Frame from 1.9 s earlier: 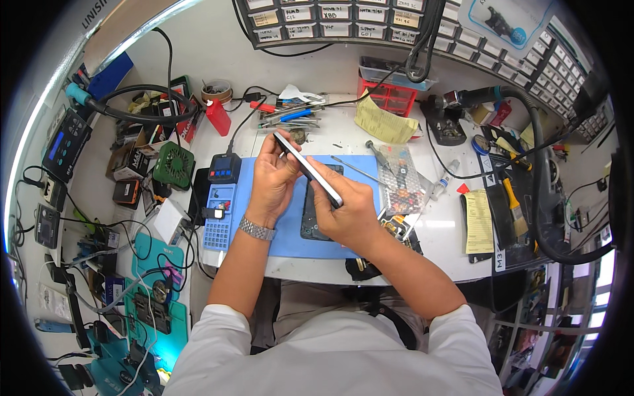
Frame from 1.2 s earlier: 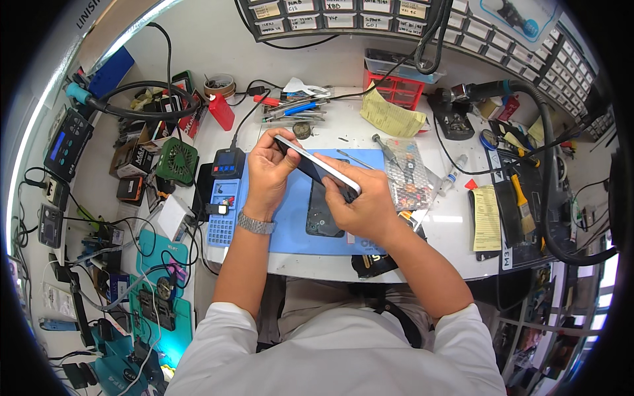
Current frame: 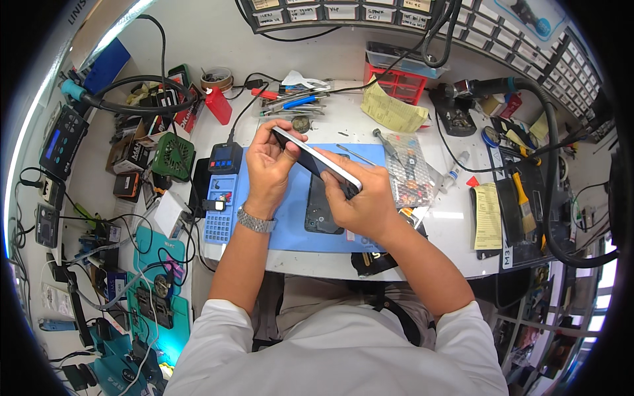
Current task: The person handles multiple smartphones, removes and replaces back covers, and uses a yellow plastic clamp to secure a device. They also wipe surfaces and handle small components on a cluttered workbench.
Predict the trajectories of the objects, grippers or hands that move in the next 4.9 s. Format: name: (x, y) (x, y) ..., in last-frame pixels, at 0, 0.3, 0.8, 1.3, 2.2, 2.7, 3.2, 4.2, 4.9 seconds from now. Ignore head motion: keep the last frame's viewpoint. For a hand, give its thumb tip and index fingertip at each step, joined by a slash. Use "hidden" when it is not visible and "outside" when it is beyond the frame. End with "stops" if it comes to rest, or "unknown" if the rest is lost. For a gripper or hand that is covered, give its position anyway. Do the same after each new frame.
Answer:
silver-edged smartphone without back cover: (317, 161) (324, 159) (317, 148) (360, 184) (363, 192) (331, 152) (311, 137) (320, 158) (353, 158)
left hand: (298, 144)/(290, 120) (307, 139)/(298, 115) (320, 148)/(324, 140) (360, 221)/(376, 197) (363, 232)/(381, 196) (325, 150)/(340, 139) (301, 138)/(314, 141) (317, 151)/(290, 122) (348, 174)/(345, 148)
right hand: (326, 175)/(317, 144) (329, 172)/(326, 147) (348, 135)/(370, 114) (380, 118)/(367, 137) (405, 125)/(370, 155) (385, 120)/(374, 119) (310, 175)/(321, 140) (330, 171)/(331, 149) (346, 153)/(377, 125)

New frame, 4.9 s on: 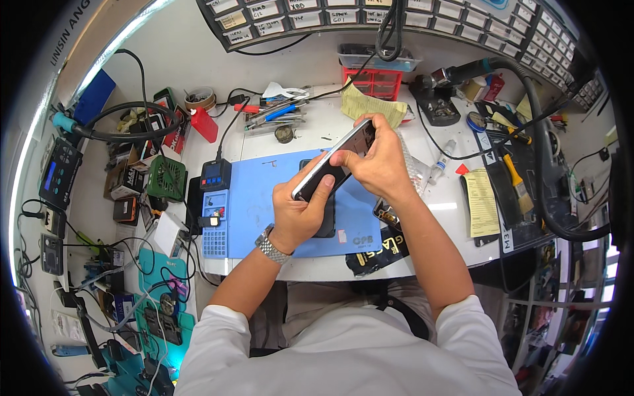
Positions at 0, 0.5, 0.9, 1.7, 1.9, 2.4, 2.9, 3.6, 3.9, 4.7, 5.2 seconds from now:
silver-edged smartphone without back cover: (335, 161) (325, 165) (326, 159) (364, 181) (366, 184) (364, 186) (365, 185) (369, 176) (360, 180) stops
left hand: (331, 177)/(326, 152) (324, 177)/(324, 148) (323, 178)/(321, 150) (352, 201)/(353, 171) (353, 208)/(355, 176) (350, 211)/(351, 180) (352, 208)/(353, 175) (381, 214)/(352, 159) (363, 204)/(353, 163) (350, 215)/(347, 169) (349, 215)/(346, 170)
right hand: (328, 157)/(356, 126) (333, 170)/(321, 165) (326, 167)/(333, 134) (408, 121)/(369, 132) (410, 121)/(369, 137) (405, 120)/(363, 139) (405, 118)/(364, 137) (397, 106)/(367, 130) (381, 105)/(358, 132) (399, 115)/(358, 136) (401, 116)/(357, 137)

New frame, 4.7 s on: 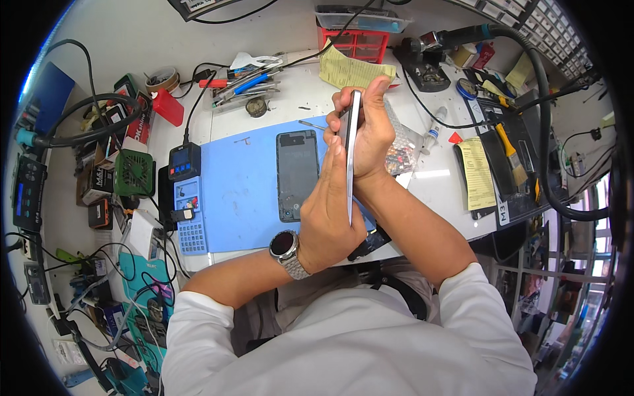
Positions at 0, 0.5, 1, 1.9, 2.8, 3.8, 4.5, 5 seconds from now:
silver-edged smartphone without back cover: (351, 153) (350, 153) (355, 149) (283, 121) (336, 174) (294, 124) (262, 111) (252, 112)
left hand: (338, 194)/(334, 142) (338, 194)/(332, 143) (360, 191)/(336, 131) (294, 112)/(303, 99) (347, 195)/(358, 168) (268, 105)/(305, 120) (258, 104)/(266, 104) (217, 107)/(258, 87)
right hand: (392, 78)/(343, 103) (395, 80)/(342, 105) (381, 64)/(349, 94) (310, 110)/(335, 98) (364, 88)/(335, 132) (317, 97)/(298, 96) (329, 91)/(328, 72) (524, 91)/(554, 70)

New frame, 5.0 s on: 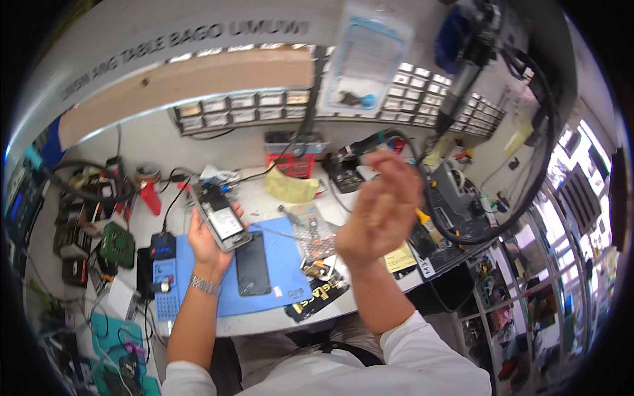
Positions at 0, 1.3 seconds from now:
silver-edged smartphone without back cover: (219, 214) (230, 204)
left hand: (194, 206)/(224, 196) (233, 206)/(229, 198)
right hand: (364, 183)/(380, 163) (445, 149)/(441, 137)

